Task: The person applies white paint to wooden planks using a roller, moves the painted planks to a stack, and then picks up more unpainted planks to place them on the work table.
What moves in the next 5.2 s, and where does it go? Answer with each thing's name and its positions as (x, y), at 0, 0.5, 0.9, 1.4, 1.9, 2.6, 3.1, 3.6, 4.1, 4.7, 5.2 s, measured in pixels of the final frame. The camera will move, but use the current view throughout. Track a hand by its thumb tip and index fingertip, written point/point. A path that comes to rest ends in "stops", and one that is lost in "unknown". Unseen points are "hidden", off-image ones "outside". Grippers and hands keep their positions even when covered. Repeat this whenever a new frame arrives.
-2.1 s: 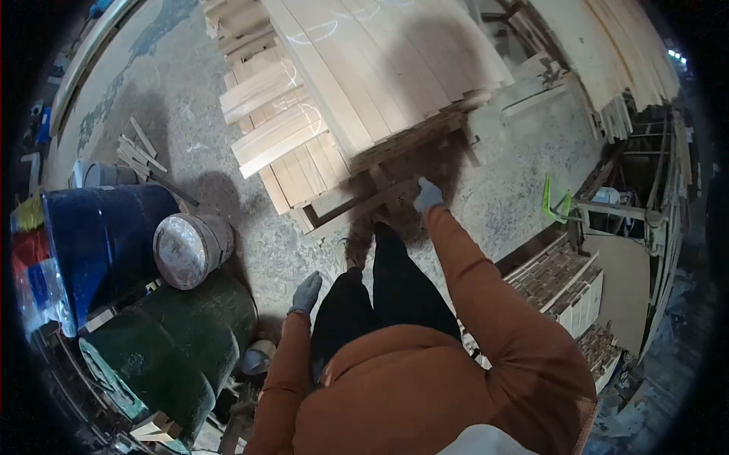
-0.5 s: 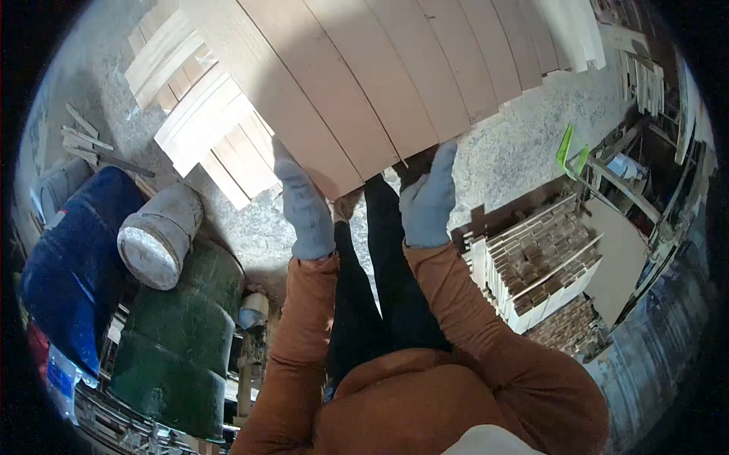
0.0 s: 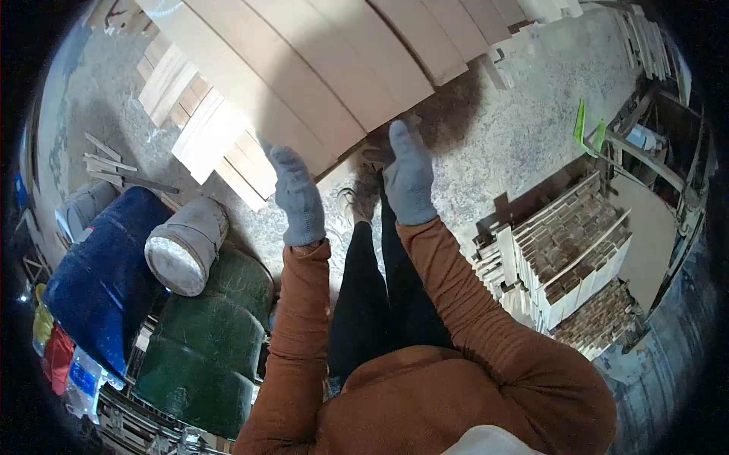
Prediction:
light wooden plank with chalk mark: (330, 51) (330, 51) (319, 41) (334, 41) (299, 45) (293, 55) (300, 38) (298, 36) (309, 34) (282, 32) (266, 32)
light wooden plank with chalk mark: (285, 74) (285, 74) (285, 74) (297, 58) (264, 71) (260, 75) (266, 61) (264, 62) (281, 57) (252, 56) (241, 53)
light wooden plank with chalk mark: (251, 97) (233, 83) (237, 85) (240, 88) (227, 97) (243, 97) (247, 87) (248, 86) (264, 76) (268, 62) (269, 54)
left hand: (278, 156)/(300, 155) (280, 151)/(284, 149) (278, 153)/(293, 159) (268, 160)/(278, 147) (264, 145)/(250, 140) (301, 177)/(263, 159) (334, 193)/(335, 178) (220, 152)/(214, 138) (344, 241)/(380, 227) (325, 224)/(340, 208) (332, 231)/(371, 211)
right hand: (402, 122)/(388, 118) (430, 108)/(417, 105) (391, 119)/(377, 121) (385, 128)/(378, 131) (378, 116)/(389, 101) (391, 178)/(387, 148) (381, 162)/(373, 158) (382, 157)/(373, 159) outside (135, 3)/outside unknown

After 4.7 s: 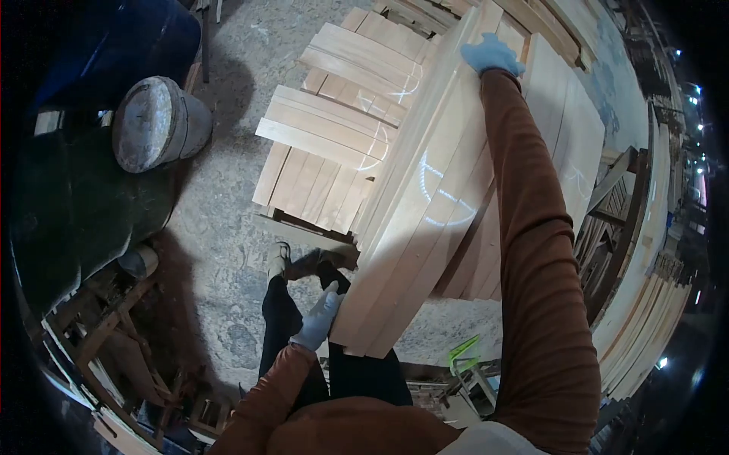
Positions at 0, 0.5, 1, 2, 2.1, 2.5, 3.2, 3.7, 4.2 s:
light wooden plank with chalk mark: (456, 205) (455, 195) (445, 194) (455, 210) (450, 223) (441, 231) (451, 255) (373, 363) hidden
light wooden plank with chalk mark: (436, 193) (441, 191) (442, 196) (435, 199) (429, 211) (417, 220) (427, 245) (344, 259) hidden
light wooden plank with chalk mark: (416, 182) (413, 164) (394, 160) (410, 187) (402, 198) (394, 207) (402, 235) (186, 374) hidden
left hand: (332, 295)/(333, 287) (326, 300)/(351, 309) (316, 290)/(350, 302) (377, 300)/(372, 277) (372, 308)/(367, 283) (375, 290)/(362, 258) (386, 332)/(375, 283) (280, 430)/(249, 352) outside
right hand: (470, 46)/(489, 35) (465, 21)/(496, 0) (466, 12)/(483, 17) (403, 299)/(398, 289) (398, 308)/(393, 296) (405, 297)/(402, 278) (412, 331)/(409, 293) (341, 428)/(347, 353) outside

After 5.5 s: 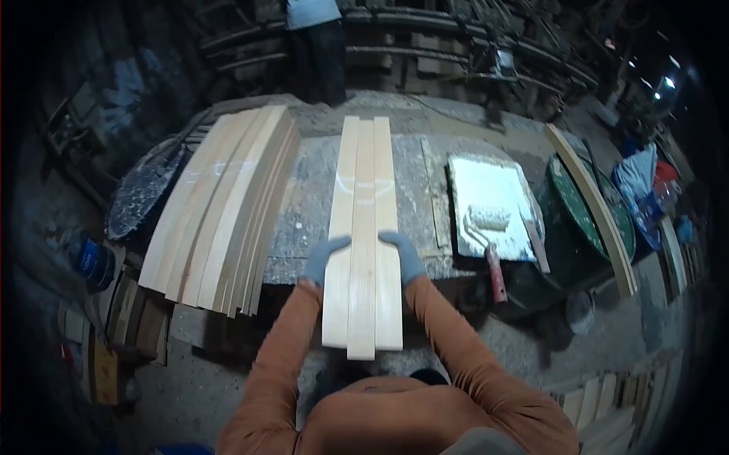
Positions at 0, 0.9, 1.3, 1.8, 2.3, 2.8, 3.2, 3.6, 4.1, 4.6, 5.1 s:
light wooden plank with chalk mark: (387, 216) (385, 220) (410, 219) (404, 222) (424, 229) (425, 235) (425, 233) stops
light wooden plank with chalk mark: (363, 218) (361, 223) (358, 226) (360, 218) (379, 233) (414, 236) stops
light wooden plank with chalk mark: (341, 216) (339, 219) (335, 220) (335, 220) (335, 220) (335, 220) (347, 228) (405, 237) (403, 232) stops
left hand: (347, 238)/(359, 240) (365, 293)/(340, 265) (369, 296)/(343, 263) (363, 290)/(338, 264) (389, 287)/(386, 267) (400, 285)/(393, 266) (360, 264)/(347, 242) (413, 265)/(398, 256) (386, 296)/(376, 273) (357, 315)/(340, 298) (349, 321)/(347, 323)
right hand: (383, 235)/(371, 235) (364, 291)/(384, 257) (419, 281)/(422, 261) (391, 278)/(397, 259) (423, 286)/(422, 270) (418, 289)/(421, 269) (418, 289)/(420, 269) (418, 288)/(422, 267) (422, 304)/(434, 275) (377, 272)/(377, 268) (367, 278)/(365, 275)

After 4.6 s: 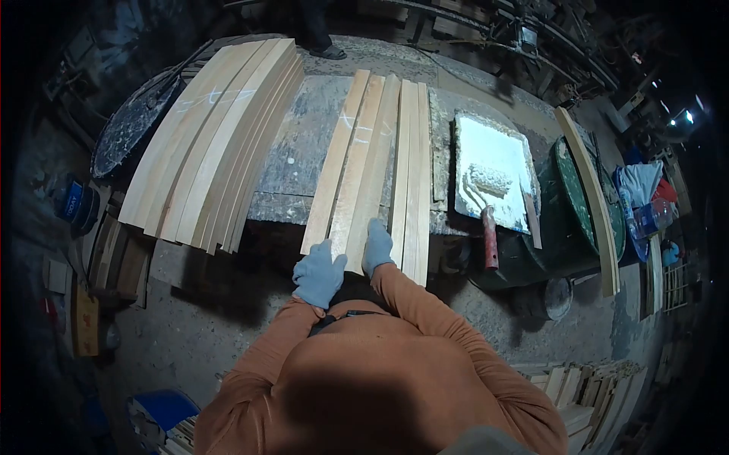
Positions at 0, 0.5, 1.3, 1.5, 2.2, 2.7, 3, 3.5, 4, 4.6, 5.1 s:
light wooden plank: (355, 168) (350, 172) (362, 176) (362, 176) (371, 168) (374, 164) (376, 158) (375, 166) stops
light wooden plank: (334, 159) (334, 159) (335, 168) (351, 176) (359, 164) (364, 161) (366, 155) (366, 164) stops
left hand: (343, 260)/(327, 240) (334, 266)/(331, 267) (323, 244)/(318, 220) (329, 249)/(335, 226) (376, 238)/(361, 194) (383, 209)/(364, 180) (388, 198)/(368, 170) (376, 273)/(359, 228) (338, 251)/(318, 235) (292, 180)/(281, 169) (289, 183)/(283, 178)
right hand: (369, 217)/(369, 213) (357, 222)/(355, 219) (377, 267)/(402, 228) (381, 295)/(396, 254) (390, 272)/(399, 241) (387, 221)/(414, 197) (389, 211)/(417, 188) (439, 341)/(445, 341) (441, 342)/(445, 342) (416, 380)/(420, 381) (390, 387)/(393, 388)

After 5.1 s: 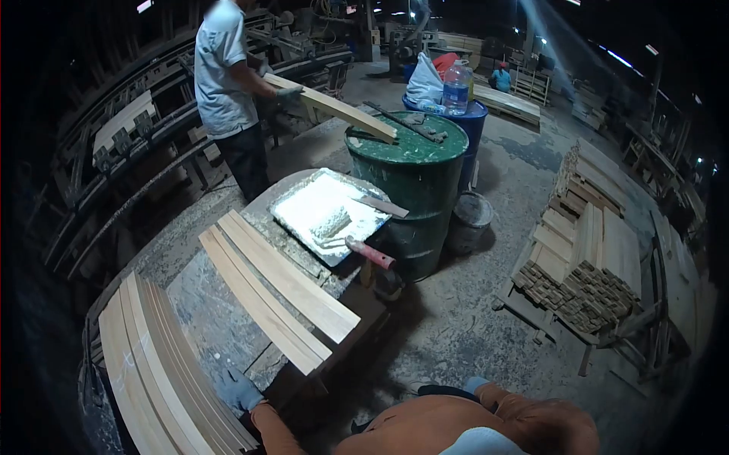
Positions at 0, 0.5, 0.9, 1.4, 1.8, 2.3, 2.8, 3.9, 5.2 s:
right hand: (465, 392)/(468, 389) (458, 418)/(462, 418) (453, 411)/(457, 412) (450, 408)/(454, 409) (443, 409)/(445, 410) (448, 418)/(449, 418) (445, 418)/(445, 418) (433, 412)/(434, 409) (444, 418)/(447, 417)

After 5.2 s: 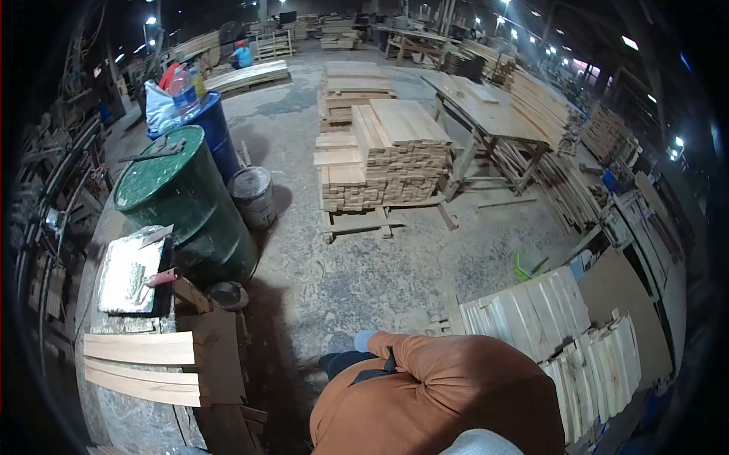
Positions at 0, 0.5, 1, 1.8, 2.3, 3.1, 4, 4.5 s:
right hand: (358, 350)/(361, 348) (358, 343)/(355, 341) (356, 344)/(356, 342) (367, 349)/(369, 350) (362, 347)/(364, 346) (330, 323)/(333, 323) (330, 310)/(333, 310) (329, 309)/(331, 311)

